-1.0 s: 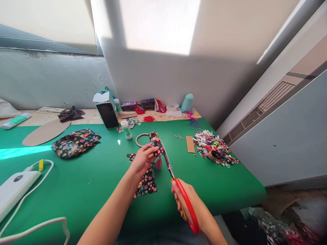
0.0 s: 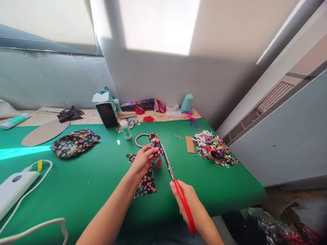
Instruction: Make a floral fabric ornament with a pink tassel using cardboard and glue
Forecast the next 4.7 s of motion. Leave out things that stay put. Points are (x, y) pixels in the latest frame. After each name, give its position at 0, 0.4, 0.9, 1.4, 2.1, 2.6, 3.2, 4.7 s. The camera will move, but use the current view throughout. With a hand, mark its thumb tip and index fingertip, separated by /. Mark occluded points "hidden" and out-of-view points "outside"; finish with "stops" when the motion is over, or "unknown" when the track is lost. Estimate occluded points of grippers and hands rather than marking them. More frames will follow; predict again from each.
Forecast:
scissors with red and yellow handles: (174, 180) (174, 179) (181, 173) (189, 163) (183, 145) stops
floral cardboard ornament with pink tassel: (157, 150) (158, 149) (157, 148) (164, 158) stops
left hand: (160, 148)/(154, 149) (160, 149)/(154, 149) (159, 147)/(154, 144) (168, 157)/(161, 153) (148, 144)/(147, 138) (159, 149)/(156, 144) (158, 148)/(158, 143) (156, 147)/(158, 141)
right hand: (169, 182)/(177, 197) (171, 181)/(174, 197) (177, 175)/(180, 187) (182, 170)/(186, 174) (180, 151)/(188, 139) (181, 151)/(188, 137) stops

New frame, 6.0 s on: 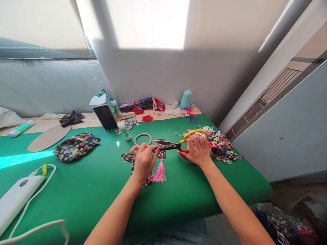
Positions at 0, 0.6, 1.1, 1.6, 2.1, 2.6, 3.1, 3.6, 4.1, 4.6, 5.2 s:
scissors with red and yellow handles: (180, 146) (180, 146) (180, 146) (180, 146) (180, 146) (180, 146) (180, 146) (180, 146) (182, 144) (186, 148) (178, 131)
left hand: (157, 147)/(158, 148) (156, 147)/(157, 148) (153, 145)/(154, 147) (157, 146)/(158, 147) (158, 148)/(159, 149) (158, 148)/(158, 149) (157, 147)/(158, 149) (156, 147)/(158, 148) (148, 145)/(147, 146) (141, 148)/(139, 153) (147, 145)/(144, 144)
right hand: (180, 148)/(185, 136) (179, 148)/(185, 136) (178, 150)/(185, 135) (180, 148)/(184, 136) (181, 147)/(184, 137) (181, 148)/(184, 136) (182, 147)/(184, 138) (178, 149)/(184, 137) (180, 148)/(187, 134) (184, 145)/(193, 135) (177, 134)/(184, 135)

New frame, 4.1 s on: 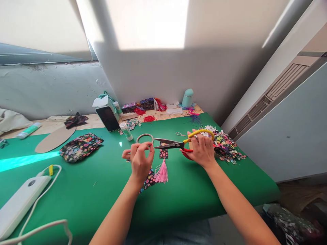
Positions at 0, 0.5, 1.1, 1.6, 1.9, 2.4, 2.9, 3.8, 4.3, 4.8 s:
scissors with red and yellow handles: (184, 144) (188, 148) (180, 131) (173, 129) stops
left hand: (149, 145)/(149, 147) (143, 149)/(141, 153) (149, 146)/(146, 144) (154, 145)/(145, 143) (155, 146)/(147, 143) (159, 148)/(151, 145) (159, 149)/(151, 145) (162, 149)/(154, 144) (161, 150)/(153, 144) (162, 152)/(157, 146)
right hand: (182, 148)/(189, 134) (187, 145)/(195, 135) (179, 134)/(186, 135) (171, 131)/(178, 129) (161, 143)/(161, 138) (160, 150)/(156, 150) (161, 149)/(158, 150) (162, 149)/(162, 150) (163, 150)/(160, 151) (162, 152)/(161, 153)

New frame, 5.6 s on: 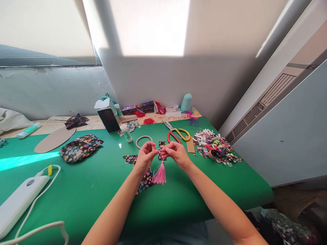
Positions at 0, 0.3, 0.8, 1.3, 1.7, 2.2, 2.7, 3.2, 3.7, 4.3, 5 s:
left hand: (159, 151)/(155, 146) (158, 149)/(154, 147) (158, 149)/(154, 147) (159, 149)/(155, 148) (159, 149)/(155, 149) (159, 149)/(155, 149) (159, 149)/(155, 149) (159, 149)/(155, 149) (160, 150)/(155, 150) (158, 147)/(154, 149) (168, 156)/(165, 144)
right hand: (165, 149)/(166, 151) (168, 145)/(169, 144) (193, 131)/(195, 131) (214, 134)/(214, 135) (217, 145)/(218, 145) (219, 143)/(219, 142) (218, 140)/(217, 140) (217, 139)/(214, 138) (217, 136)/(215, 137) (222, 137)/(219, 136) (201, 130)/(200, 128)

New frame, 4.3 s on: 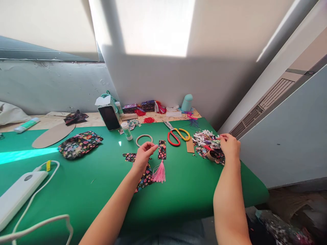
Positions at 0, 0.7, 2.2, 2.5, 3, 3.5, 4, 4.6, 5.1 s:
floral cardboard ornament with pink tassel: (162, 156) (162, 155) (167, 146) (163, 156) stops
left hand: (158, 146)/(155, 148) (168, 155)/(165, 143) (172, 161)/(166, 165) (172, 172)/(162, 176) (101, 116)/(90, 115) (115, 127)/(109, 127) stops
right hand: (221, 138)/(218, 136) (201, 130)/(200, 128) (169, 144)/(171, 141) (165, 153)/(165, 149) (165, 151)/(165, 149) (165, 153)/(163, 151) (164, 156)/(162, 152) stops

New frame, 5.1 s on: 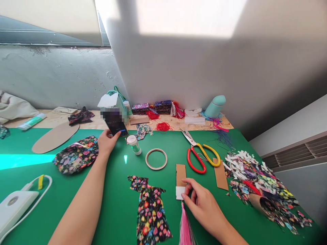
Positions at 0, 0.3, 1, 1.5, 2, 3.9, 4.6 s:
left hand: (120, 132)/(114, 133) (121, 131)/(115, 134) (115, 129)/(112, 134) (113, 130)/(113, 133) (113, 130)/(114, 132) (103, 114)/(105, 112) (111, 120)/(107, 118)

